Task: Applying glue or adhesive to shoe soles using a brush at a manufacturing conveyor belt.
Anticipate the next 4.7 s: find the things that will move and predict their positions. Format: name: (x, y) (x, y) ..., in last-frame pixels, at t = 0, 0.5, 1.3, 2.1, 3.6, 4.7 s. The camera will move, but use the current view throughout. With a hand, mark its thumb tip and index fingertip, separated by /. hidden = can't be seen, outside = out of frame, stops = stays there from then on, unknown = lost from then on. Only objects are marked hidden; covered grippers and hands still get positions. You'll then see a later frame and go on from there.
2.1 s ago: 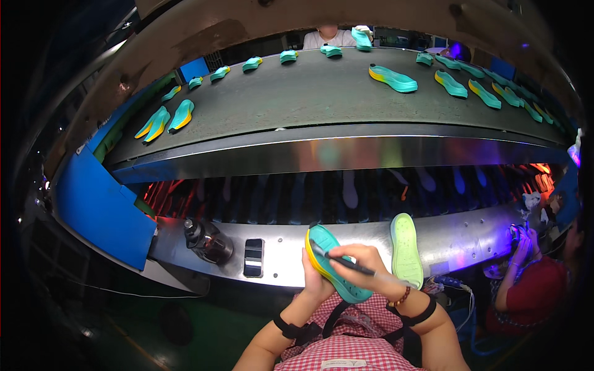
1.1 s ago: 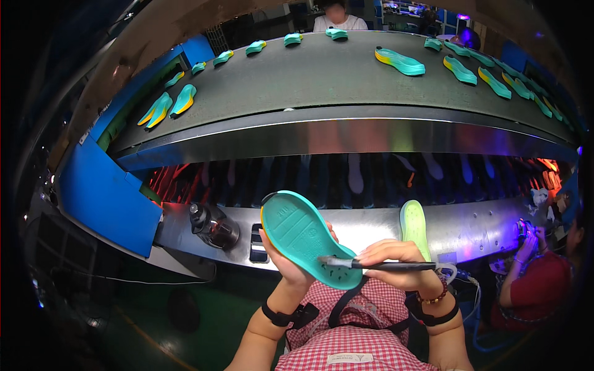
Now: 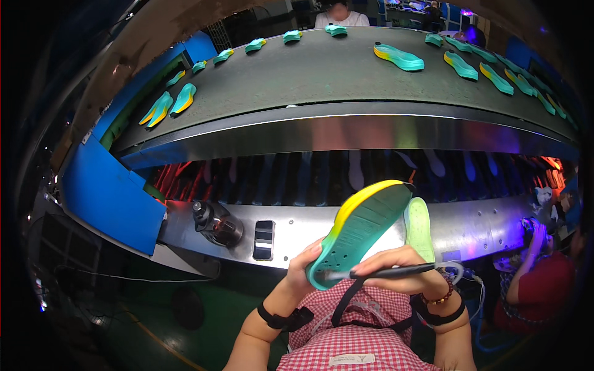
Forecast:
black-handled glue brush: (376, 274) (396, 293) (389, 274) (386, 281) (400, 281) (415, 277)
teal and yellow shoe sole: (356, 232) (367, 267) (326, 252) (317, 252) (374, 235) (361, 257)
left hand: (316, 248)/(346, 236) (340, 265)/(357, 266) (288, 229)/(342, 223) (266, 242)/(317, 223) (333, 235)/(364, 229) (341, 254)/(356, 247)
right hand: (369, 287)/(360, 275) (396, 301)/(380, 298) (383, 283)/(379, 267) (377, 290)/(373, 276) (395, 299)/(383, 289) (414, 283)/(402, 275)

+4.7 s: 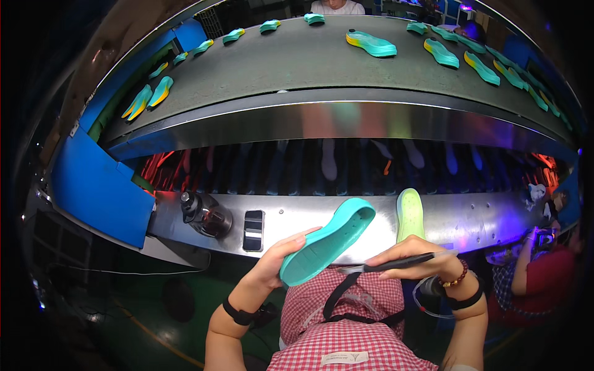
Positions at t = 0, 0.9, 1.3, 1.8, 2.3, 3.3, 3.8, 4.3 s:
black-handled glue brush: (384, 265) (373, 249) (366, 236) (397, 258) (441, 216) (454, 222) (445, 228) (446, 235)
teal and yellow shoe sole: (328, 242) (338, 223) (343, 233) (350, 212) (392, 209) (308, 43) stops
left hand: (305, 237)/(325, 232) (315, 227)/(333, 215) (325, 234)/(340, 224) (322, 217)/(339, 202) (360, 208)/(379, 198) (357, 57)/(349, 56) (400, 79)/(372, 49) (390, 74)/(376, 64)
right hand: (384, 272)/(371, 263) (361, 248)/(359, 238) (362, 234)/(364, 223) (398, 263)/(387, 255) (435, 218)/(437, 205) (461, 222)/(455, 214) (444, 229)/(441, 220) (446, 236)/(446, 227)

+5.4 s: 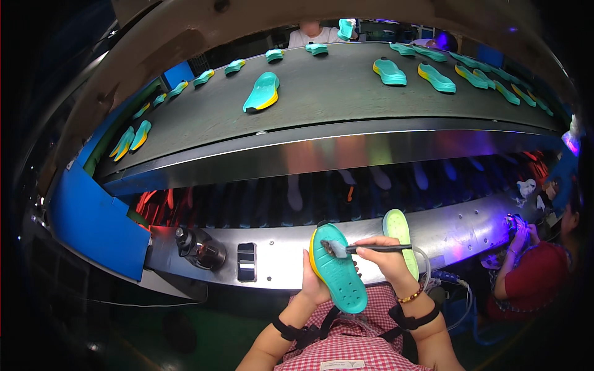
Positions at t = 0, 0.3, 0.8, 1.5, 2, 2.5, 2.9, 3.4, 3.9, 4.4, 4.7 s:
black-handled glue brush: (366, 249) (338, 271) (354, 285) (371, 283) (369, 294) (368, 294) (377, 290) (386, 290) (373, 282) (367, 305) (371, 304)
teal and yellow shoe sole: (337, 268) (323, 260) (325, 268) (287, 252) (289, 250) (326, 234) (353, 265) (332, 267) (308, 268) (310, 268) (312, 264)
left hand: (301, 251)/(344, 246) (289, 251)/(322, 241) (294, 245)/(336, 237) (240, 251)/(293, 231) (238, 248)/(294, 228) (290, 254)/(322, 244) (324, 266)/(345, 266) (300, 265)/(326, 267) (282, 248)/(319, 242) (266, 254)/(310, 239) (265, 254)/(309, 234)
right hand: (359, 252)/(356, 244) (335, 274)/(332, 265) (345, 289)/(337, 277) (360, 295)/(353, 285) (363, 302)/(354, 292) (362, 299)/(350, 288) (377, 305)/(363, 298) (385, 297)/(374, 289) (369, 290)/(362, 278) (360, 307)/(355, 298) (364, 308)/(356, 297)

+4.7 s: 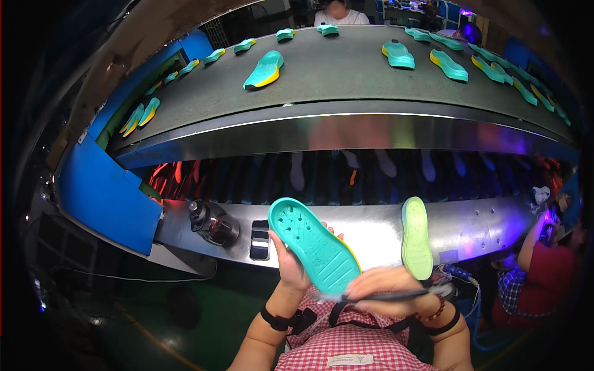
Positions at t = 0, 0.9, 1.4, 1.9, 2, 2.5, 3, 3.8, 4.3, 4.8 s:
black-handled glue brush: (371, 297) (374, 275) (381, 282) (397, 283) (396, 283) (413, 266) (390, 266) (387, 272) (459, 242) (459, 245)
teal and yellow shoe sole: (315, 248) (329, 213) (336, 206) (373, 257) (373, 260) (366, 260) (371, 241) (360, 236) (391, 153) (334, 65)
left hand: (268, 232)/(316, 215) (300, 232)/(317, 205) (299, 224)/(339, 208) (360, 250)/(376, 248) (361, 252)/(375, 252) (350, 254)/(364, 249) (347, 244)/(367, 233) (343, 236)/(359, 228) (368, 147)/(394, 141) (422, 95)/(400, 73)
right hand: (364, 299)/(357, 288) (366, 286)/(360, 275) (372, 296)/(366, 285) (396, 292)/(381, 289) (398, 292)/(384, 288) (415, 276)/(403, 271) (385, 272)/(376, 262) (385, 269)/(383, 258) (466, 245)/(461, 236) (463, 244)/(459, 237)

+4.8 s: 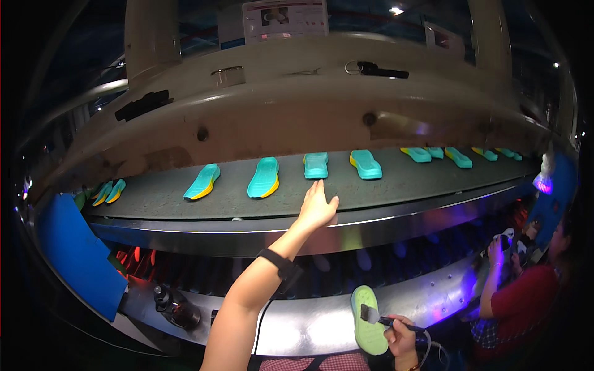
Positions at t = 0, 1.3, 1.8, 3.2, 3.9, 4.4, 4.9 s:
black-handled glue brush: (392, 323) (399, 318) (336, 322) (328, 359) (335, 345) (351, 352) (362, 353)
teal and yellow shoe sole: (316, 165) (315, 260) (306, 338) (273, 323) (291, 306) (328, 329) (319, 341)
left hand: (336, 198)/(318, 180) (293, 289)/(310, 276) (275, 323)/(316, 321) (238, 317)/(281, 308) (269, 324)/(299, 313) (302, 333)/(323, 330) (295, 335)/(315, 337)
right hand: (396, 322)/(391, 316) (398, 319)/(396, 311) (333, 325)/(329, 317) (324, 366)/(316, 360) (329, 351)/(323, 343) (349, 361)/(337, 355) (364, 359)/(352, 355)

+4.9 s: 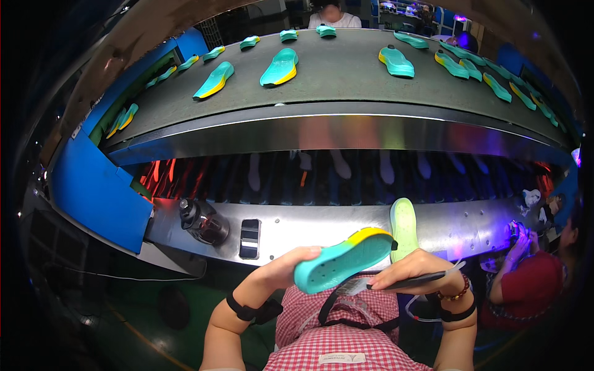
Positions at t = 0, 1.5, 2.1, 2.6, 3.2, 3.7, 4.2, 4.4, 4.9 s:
black-handled glue brush: (390, 283) (371, 297) (378, 273) (384, 271) (391, 293) (395, 262) (405, 285) (404, 283) (418, 277)
teal and yellow shoe sole: (343, 260) (310, 242) (328, 213) (337, 207) (346, 206) (349, 200) (385, 239) (389, 252) (379, 261)
left hand: (316, 249)/(338, 253) (268, 231)/(316, 218) (294, 231)/(332, 212) (294, 229)/(328, 212) (298, 226)/(333, 210) (299, 223)/(334, 204) (350, 233)/(374, 227) (362, 243)/(378, 242) (361, 251)/(373, 253)
right hand: (390, 291)/(378, 284) (365, 300)/(358, 289) (370, 284)/(364, 273) (376, 284)/(369, 273) (383, 297)/(374, 288) (389, 274)/(384, 262) (400, 293)/(390, 286) (406, 293)/(392, 288) (418, 287)/(405, 284)

